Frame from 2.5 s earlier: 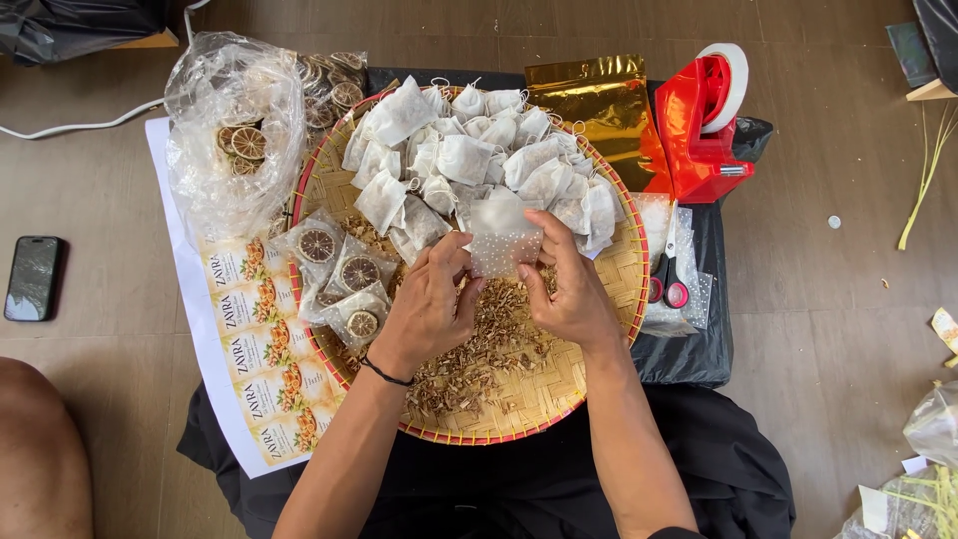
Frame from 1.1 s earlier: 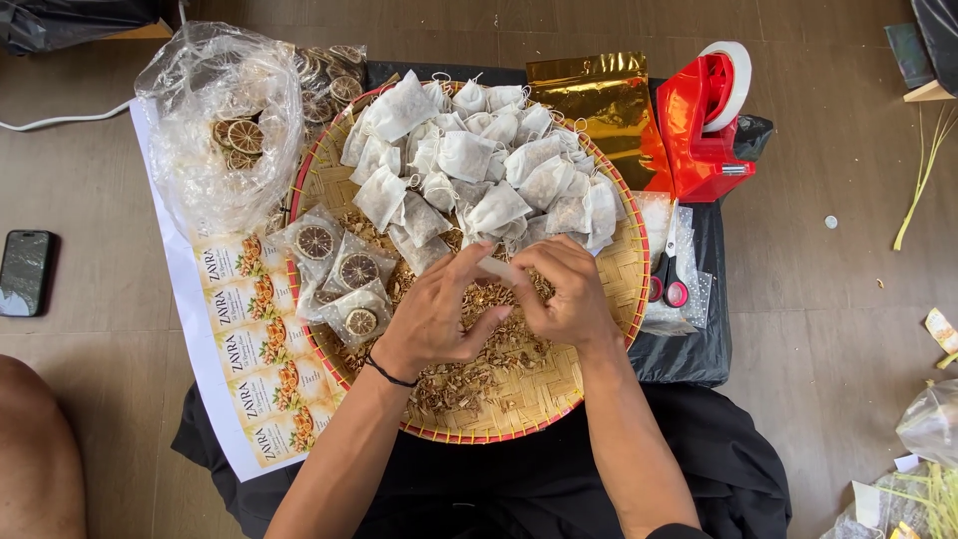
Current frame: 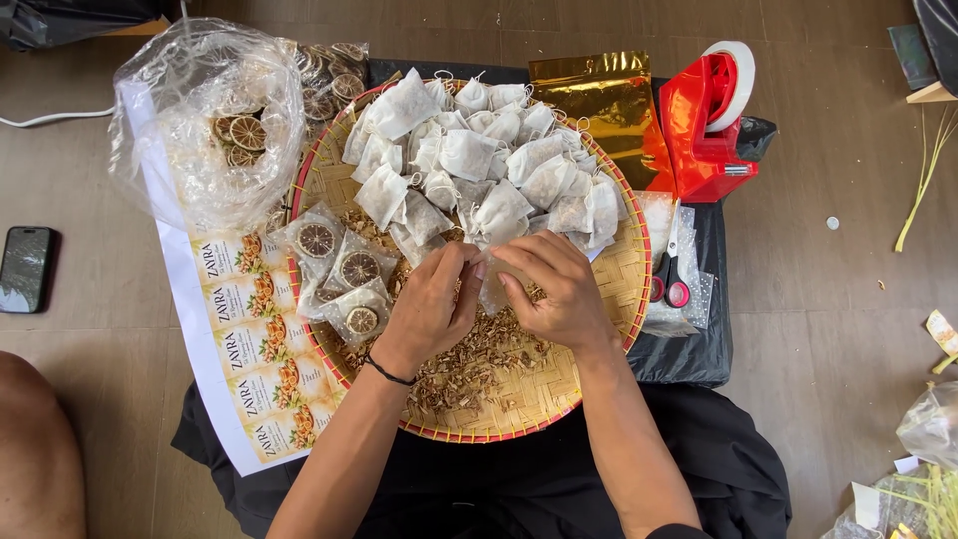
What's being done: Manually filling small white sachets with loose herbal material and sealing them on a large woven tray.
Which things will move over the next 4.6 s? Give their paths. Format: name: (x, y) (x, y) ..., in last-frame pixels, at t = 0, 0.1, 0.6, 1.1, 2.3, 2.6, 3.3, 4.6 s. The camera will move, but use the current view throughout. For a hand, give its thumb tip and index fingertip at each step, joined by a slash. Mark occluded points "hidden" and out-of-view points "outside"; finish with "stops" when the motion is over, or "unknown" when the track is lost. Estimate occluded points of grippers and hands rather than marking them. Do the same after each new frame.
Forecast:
small clear dotted plastic pouch: (491, 281) (492, 284) (490, 282) (489, 276) (487, 272) (479, 275) (476, 274) (463, 266)
left hand: (477, 266)/(482, 267) (478, 267)/(483, 270) (476, 265)/(483, 259) (486, 301)/(489, 230) (468, 306)/(502, 248) (465, 304)/(498, 252) (465, 297)/(492, 250) (453, 283)/(477, 241)
right hand: (501, 269)/(488, 255) (499, 269)/(486, 256) (498, 267)/(488, 263) (498, 273)/(484, 275) (500, 309)/(484, 294) (496, 311)/(476, 307) (500, 302)/(471, 281) (500, 257)/(486, 228)

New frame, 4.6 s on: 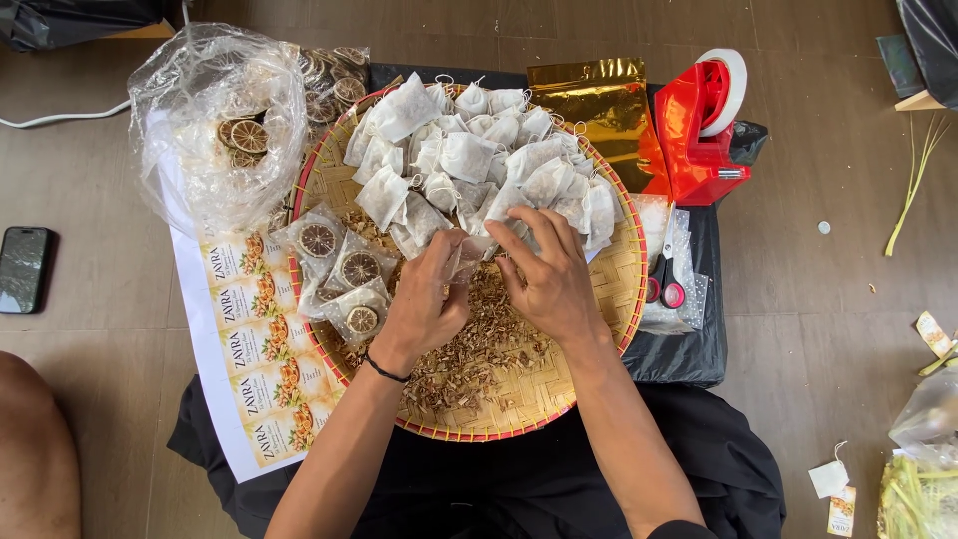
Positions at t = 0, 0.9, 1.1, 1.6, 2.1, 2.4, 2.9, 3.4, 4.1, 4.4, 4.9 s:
small clear dotted plastic pouch: (463, 264) (468, 262) (471, 266) (467, 274) (469, 274) (472, 272) (471, 268) (474, 273) (488, 259) (472, 266) (472, 273)
filled white tea sachet: (506, 210) (539, 240) (519, 265) (486, 265) (484, 268) (476, 268) (473, 268) (472, 274) (488, 260) (472, 268) (472, 275)
left hand: (453, 280)/(477, 238) (454, 284)/(480, 239) (455, 286)/(482, 244) (462, 292)/(486, 243) (464, 289)/(490, 247) (466, 292)/(489, 249) (467, 293)/(490, 244) (470, 293)/(489, 246) (485, 288)/(489, 223) (433, 279)/(436, 218) (260, 157)/(264, 146)
right hand: (499, 254)/(486, 226) (551, 248)/(555, 225) (535, 262)/(535, 254) (512, 265)/(501, 272) (498, 270)/(489, 272) (483, 277)/(475, 274) (483, 299)/(468, 282) (499, 289)/(472, 267) (495, 274)/(492, 279) (489, 277)/(492, 281) (486, 276)/(483, 276)

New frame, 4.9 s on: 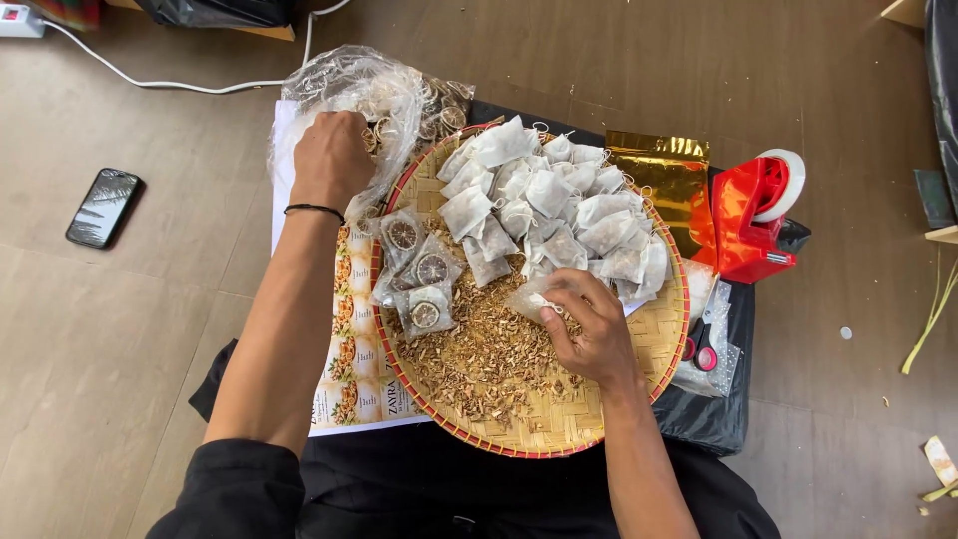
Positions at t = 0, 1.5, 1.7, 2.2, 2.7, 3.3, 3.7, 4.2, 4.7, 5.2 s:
small clear dotted plastic pouch: (533, 299) (561, 290) (566, 295) (569, 300) (577, 301) stops
filled white tea sachet: (533, 301) (560, 293) (563, 297) hidden hidden hidden hidden hidden hidden hidden
dried citrus slice: hidden (582, 267) (584, 277) (571, 291) (579, 300) stops
left hand: (352, 158)/(357, 149) (572, 265)/(573, 261) (569, 271)/(567, 278) (562, 278)/(560, 291) (571, 288)/(572, 296) (573, 302)/(582, 300) (570, 306)/(575, 308) stops
right hand: (546, 305)/(542, 305) (576, 303)/(564, 297) (582, 302)/(566, 290) (587, 301)/(570, 293) (589, 305)/(572, 293) (590, 307)/(575, 303) (585, 307)/(572, 307) stops

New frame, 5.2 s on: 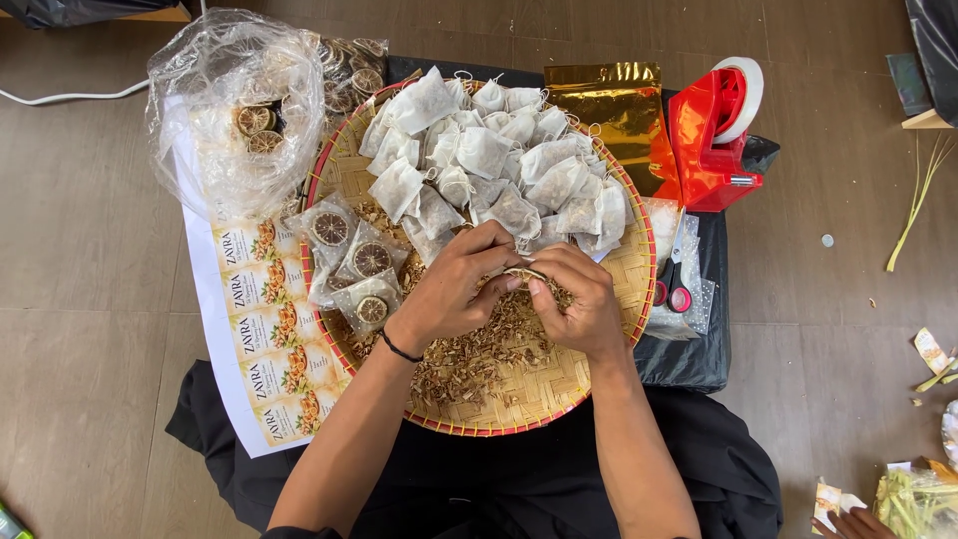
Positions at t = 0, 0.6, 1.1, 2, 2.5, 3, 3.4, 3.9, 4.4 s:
small clear dotted plastic pouch: (524, 266) (518, 264) (515, 251) (513, 250) (521, 253) (524, 253) (520, 262) (514, 260) (512, 260)
dried citrus slice: (527, 273) (541, 263) (539, 267) (535, 264) (528, 257) (523, 264) (524, 257) (520, 250) (511, 251)
left hand: (519, 278)/(525, 273) (503, 271)/(523, 250) (484, 245)/(497, 239) (493, 248)/(493, 239) (506, 250)/(506, 248) (505, 254)/(509, 250) (511, 254)/(517, 252) (505, 252)/(509, 248) (498, 255)/(507, 246)
right hand: (532, 277)/(522, 281) (544, 266)/(532, 264) (546, 269)/(534, 267) (549, 267)/(541, 265) (537, 264)/(530, 256) (526, 269)/(517, 267) (534, 258)/(522, 267) (519, 273)/(509, 259) (518, 272)/(509, 269)

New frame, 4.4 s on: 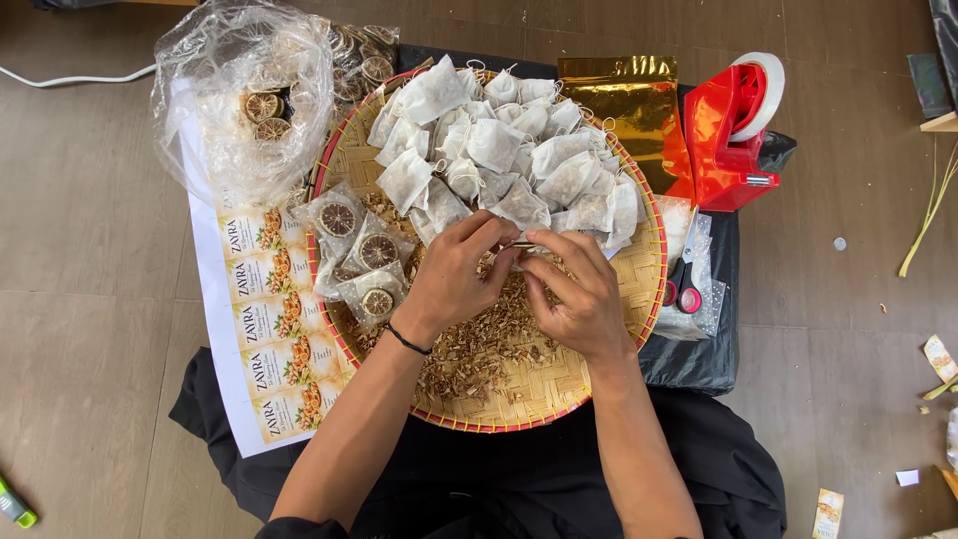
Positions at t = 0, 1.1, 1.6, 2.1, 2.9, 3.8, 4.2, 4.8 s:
left hand: (509, 250)/(518, 240) (501, 257)/(524, 237) (511, 248)/(520, 240) (511, 249)/(519, 240) (509, 263)/(519, 253) stops
right hand: (528, 267)/(519, 264) (522, 275)/(509, 275) (526, 268)/(516, 267) (526, 267)/(513, 254) (522, 267)/(518, 273) (547, 258)/(551, 234) (540, 260)/(559, 222) (543, 260)/(560, 224)

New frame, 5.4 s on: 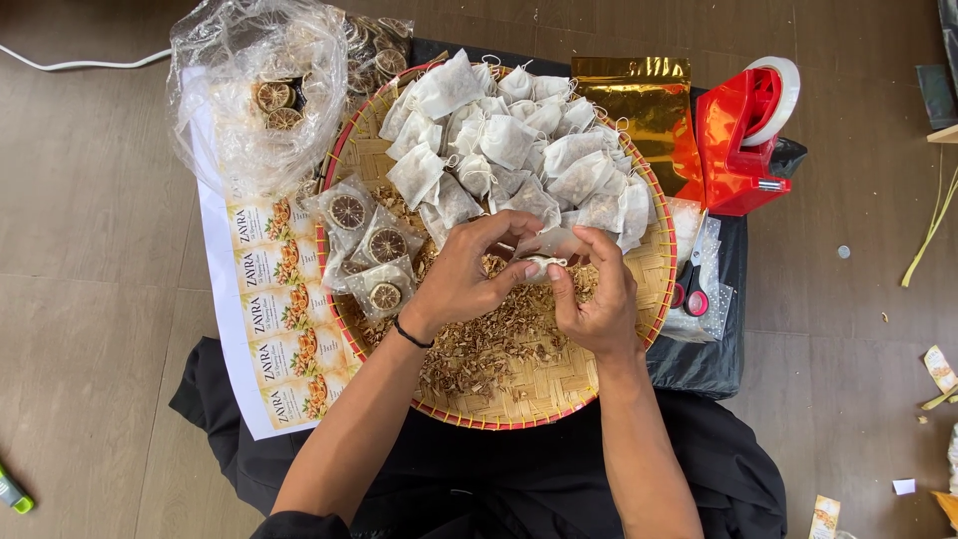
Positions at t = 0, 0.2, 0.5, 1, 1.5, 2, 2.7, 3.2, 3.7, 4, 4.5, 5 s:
small clear dotted plastic pouch: (546, 255) (546, 252) (542, 253) (540, 257) (536, 268) (535, 269) (538, 267) (537, 274) (536, 282) stops
filled white tea sachet: (542, 266) (541, 264) (536, 266) (531, 272) (531, 275) (531, 275) (534, 274) (536, 278) (536, 284) stops
left hand: (534, 263)/(541, 235) (532, 257)/(542, 236) (531, 257)/(544, 237) (528, 256)/(544, 245) (526, 258)/(537, 256) (526, 258)/(534, 258) (524, 254)/(534, 253) (526, 255)/(537, 257) (525, 251)/(538, 249) (523, 252)/(538, 252) (512, 259)/(533, 268) (516, 264)/(537, 268)
right hand: (556, 265)/(573, 225) (558, 262)/(575, 230) (547, 262)/(539, 248) (545, 264)/(537, 257) (543, 262)/(542, 254) (545, 262)/(544, 244) (556, 263)/(583, 222) (565, 256)/(556, 248) (565, 265)/(558, 246) (572, 261)/(565, 262) (577, 261)/(558, 271) (571, 268)/(565, 266)

